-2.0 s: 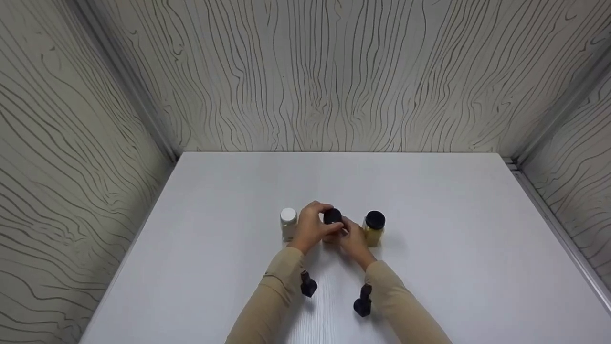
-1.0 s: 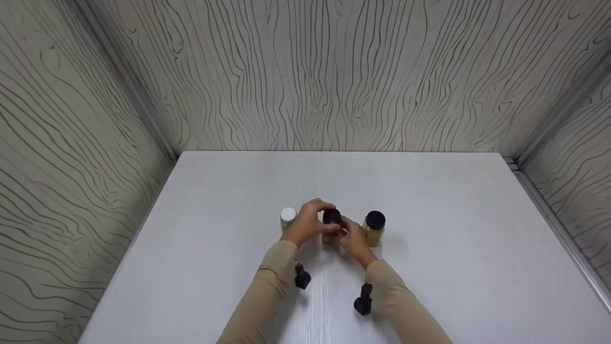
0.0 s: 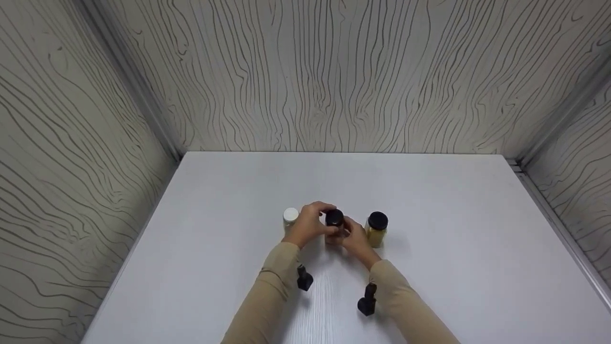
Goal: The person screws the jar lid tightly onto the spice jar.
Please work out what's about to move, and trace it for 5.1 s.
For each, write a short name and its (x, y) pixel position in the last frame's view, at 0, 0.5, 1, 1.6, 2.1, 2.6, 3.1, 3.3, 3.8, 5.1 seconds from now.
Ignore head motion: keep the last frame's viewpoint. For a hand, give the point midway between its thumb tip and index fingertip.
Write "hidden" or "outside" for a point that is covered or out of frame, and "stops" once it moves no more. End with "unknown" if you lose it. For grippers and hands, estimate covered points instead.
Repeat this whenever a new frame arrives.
left hand: (344, 227) (344, 226) (342, 225) (334, 230) (329, 237) (325, 248) (316, 253) (313, 255) (306, 257) (299, 269)
right hand: (338, 236) (339, 236) (342, 238) (349, 241) (351, 249) (347, 255) (340, 258) (339, 257) (330, 253) (307, 237)

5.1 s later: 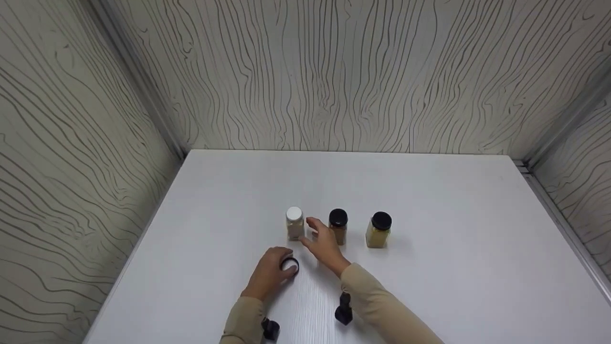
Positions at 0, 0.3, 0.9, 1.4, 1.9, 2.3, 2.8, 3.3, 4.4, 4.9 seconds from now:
black jar lid: (289, 266) (289, 266) (290, 266) (291, 267) (290, 266) (285, 261) (283, 258) (283, 256) stops

